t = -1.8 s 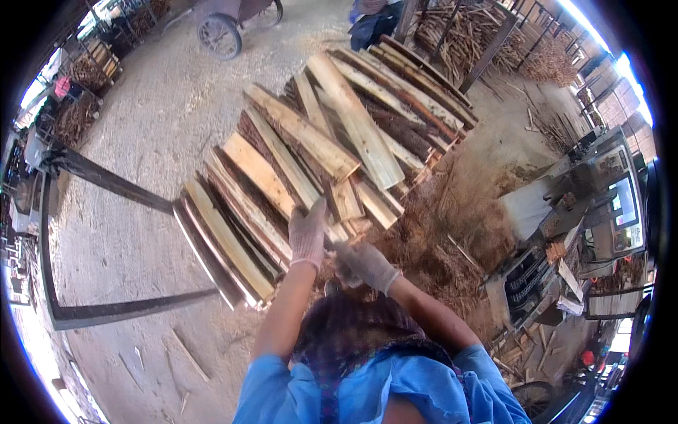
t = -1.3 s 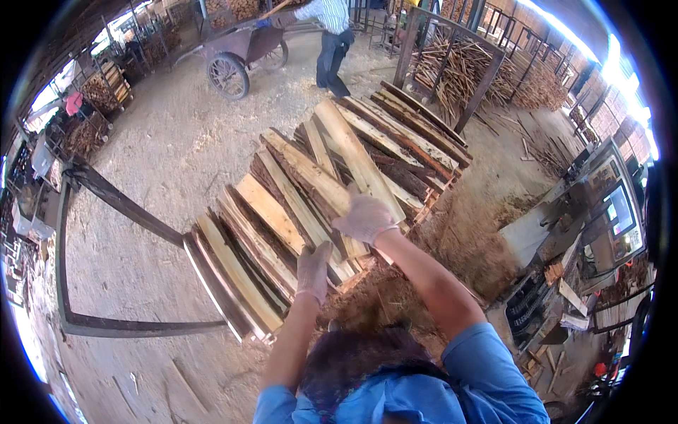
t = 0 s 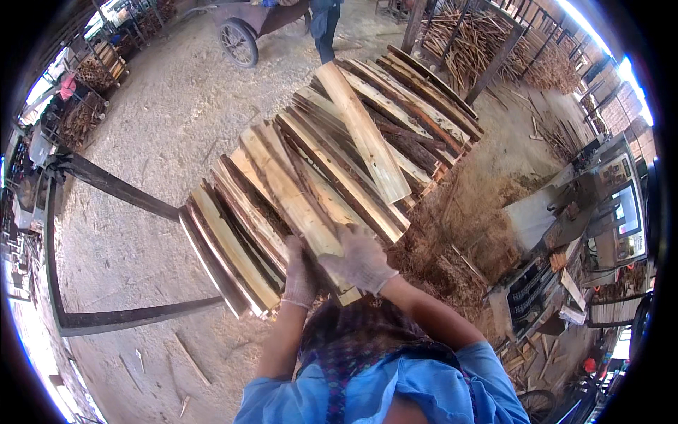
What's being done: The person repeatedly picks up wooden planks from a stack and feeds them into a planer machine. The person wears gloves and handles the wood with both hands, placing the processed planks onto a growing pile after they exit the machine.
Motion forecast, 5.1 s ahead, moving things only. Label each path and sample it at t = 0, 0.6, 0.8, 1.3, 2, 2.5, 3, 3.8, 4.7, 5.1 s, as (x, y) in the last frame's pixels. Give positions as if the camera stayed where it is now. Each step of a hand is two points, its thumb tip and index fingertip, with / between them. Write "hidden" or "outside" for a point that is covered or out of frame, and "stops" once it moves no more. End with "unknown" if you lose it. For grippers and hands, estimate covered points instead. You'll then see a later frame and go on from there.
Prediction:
bundle of pale bark-edged planks: (297, 207) (409, 159) (482, 174) (559, 300) (561, 239) (570, 240) (575, 239) (579, 245) stops
left hand: (302, 236)/(317, 229) (404, 292)/(382, 256) (462, 302)/(456, 258) (507, 295)/(510, 262) (437, 273)/(424, 268) (446, 268)/(435, 263) (461, 265)/(447, 258) (446, 279)/(430, 265) (323, 266)/(278, 261) (343, 225)/(299, 216)
right hand: (324, 260)/(343, 229) (412, 232)/(407, 205) (482, 243)/(475, 219) (578, 295)/(569, 292) (576, 229)/(568, 241) (575, 245)/(581, 254) (556, 264)/(577, 250) (559, 255)/(576, 249) (375, 240)/(366, 254) (372, 245)/(366, 256)

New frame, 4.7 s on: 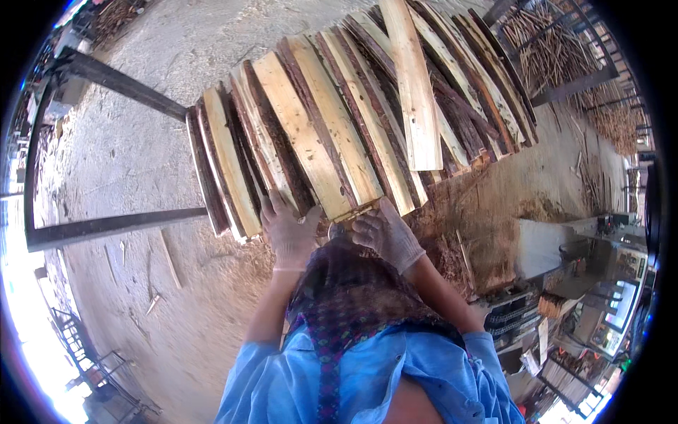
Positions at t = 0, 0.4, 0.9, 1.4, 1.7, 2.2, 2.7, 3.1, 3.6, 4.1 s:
bundle of reddish bark-covered planks: (331, 122) (329, 118) (325, 125) (342, 149) (360, 183) (449, 152) (518, 207) (546, 208) (553, 327) (564, 290)
left hand: (316, 209)/(270, 189) (352, 173)/(306, 147) (338, 152)/(323, 145) (346, 214)/(334, 202) (362, 192)/(384, 181) (490, 240)/(475, 195) (536, 238)/(528, 226) (559, 260)/(554, 242) (512, 279)/(512, 251) (422, 247)/(416, 247)
right hand: (382, 201)/(367, 211) (377, 205)/(366, 214) (371, 223)/(359, 233) (384, 191)/(351, 205) (411, 227)/(371, 240) (470, 285)/(481, 238) (529, 266)/(532, 257) (526, 292)/(533, 272) (552, 336)/(548, 334) (569, 289)/(558, 295)

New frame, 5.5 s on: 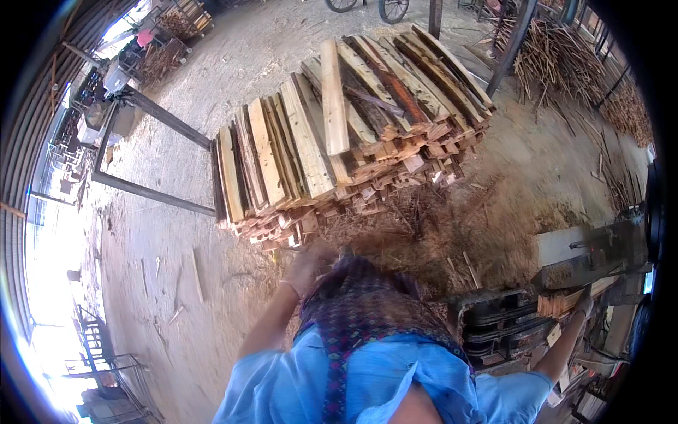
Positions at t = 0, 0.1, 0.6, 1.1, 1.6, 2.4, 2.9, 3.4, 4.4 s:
bundle of orange-toned planks: (284, 146) (284, 146) (284, 146) (273, 144) (263, 146) (389, 165) (548, 352) (585, 299) (577, 304)
left hand: (333, 246)/(334, 242) (295, 234)/(301, 233) (279, 189)/(267, 179) (278, 177)/(264, 166) (262, 175)/(252, 166) (304, 239)/(327, 220) (421, 276)/(431, 268) (355, 241)/(355, 240) (361, 233)/(365, 237)
right hand: (589, 290)/(590, 302) (591, 289)/(595, 298) (331, 236)/(340, 224) (296, 199)/(305, 204) (282, 197)/(282, 205) (358, 187)/(369, 173) (544, 350)/(544, 347) (593, 291)/(589, 304) (586, 303)/(591, 312)

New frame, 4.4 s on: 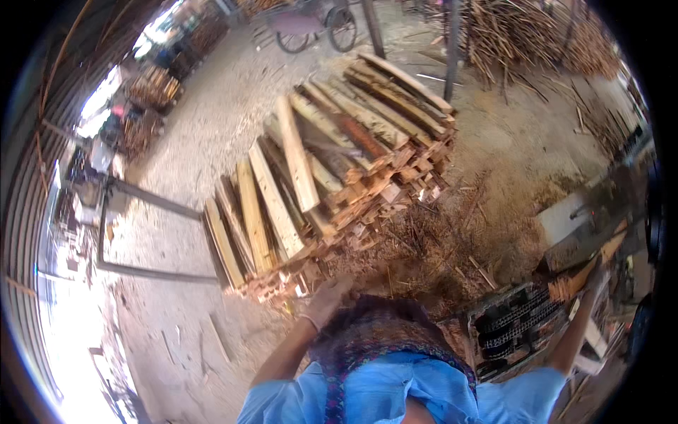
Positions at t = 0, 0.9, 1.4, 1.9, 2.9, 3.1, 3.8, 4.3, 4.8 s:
bundle of yellow knotty planks: (254, 214) (243, 210) (232, 215) (228, 232) (511, 257) (556, 294) (595, 260) (591, 250) (589, 269)
left hand: (350, 278)/(356, 280) (269, 256)/(253, 247) (242, 234)/(256, 236) (255, 280)/(254, 267) (440, 318)/(450, 292) (484, 334)/(502, 302) (378, 282)/(380, 275) (391, 280)/(396, 278) (323, 276)/(321, 267)
right hand: (600, 262)/(608, 267) (280, 259)/(278, 263) (259, 263)/(260, 277) (266, 278)/(286, 254) (482, 287)/(480, 259) (521, 309)/(522, 295) (603, 245)/(598, 264) (590, 243)/(590, 247) (522, 287)/(536, 273)

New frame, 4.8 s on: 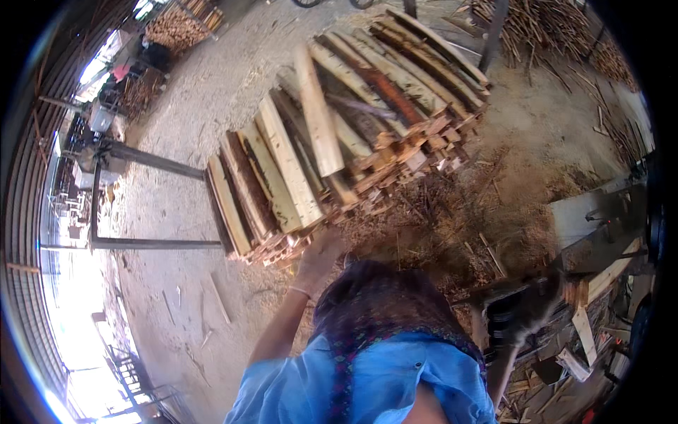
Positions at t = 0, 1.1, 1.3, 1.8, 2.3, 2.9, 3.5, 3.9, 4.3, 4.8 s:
rough plank with bark edges: (249, 185) (248, 178) (247, 184) (251, 203) (249, 222) (268, 197) (499, 217) (566, 362) (579, 353) (579, 353)
wide pale plank: hidden hidden hidden hidden hidden hidden (430, 199) (432, 199) (422, 204) (284, 193)
left hand: (341, 248)/(338, 237) (265, 210)/(256, 209) (256, 214)/(251, 213) (254, 232)/(263, 232) (237, 228)/(256, 220) (284, 233)/(300, 217) (422, 243)/(421, 218) (424, 229)/(420, 214) (430, 241)/(426, 225) (286, 209)/(288, 197)
right hand: (542, 286)/(555, 274) (299, 261)/(308, 240) (274, 249)/(284, 230) (266, 225)/(283, 221) (265, 255)/(275, 240) (306, 278)/(332, 223) (462, 320)/(485, 311) (548, 365)/(541, 366) (547, 331)/(552, 324) (308, 259)/(314, 239)

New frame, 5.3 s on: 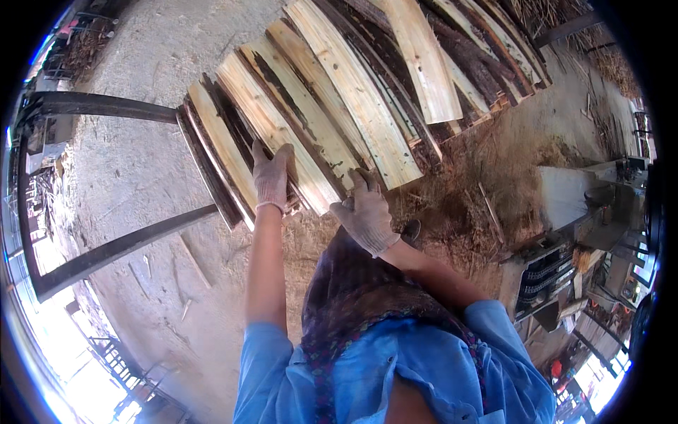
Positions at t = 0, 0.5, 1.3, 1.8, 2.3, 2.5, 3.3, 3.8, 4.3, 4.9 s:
wide pale plank: (279, 135) (284, 130) (317, 125) (575, 178) (626, 247) (635, 261) (598, 275) (598, 250) (591, 246) (609, 265)
bundle of dark bark-covered planks: (274, 144) (273, 153) (330, 111) (518, 150) (616, 224) (632, 239) (596, 281) (598, 257) (589, 250) (607, 268)
left hand: (288, 146)/(255, 141) (287, 141)/(289, 144) (321, 211)/(315, 202) (485, 219)/(472, 172) (579, 257)/(576, 223) (590, 280)/(593, 240) (456, 218)/(447, 204) (433, 220)/(425, 219) (455, 223)/(448, 218) (350, 186)/(326, 178)
right hand: (334, 208)/(354, 171) (331, 199)/(356, 166) (329, 180)/(313, 177) (526, 224)/(508, 169) (573, 272)/(584, 221) (576, 288)/(581, 254) (593, 265)/(579, 265) (595, 239)/(582, 248) (589, 247)/(588, 246) (524, 245)/(533, 226)

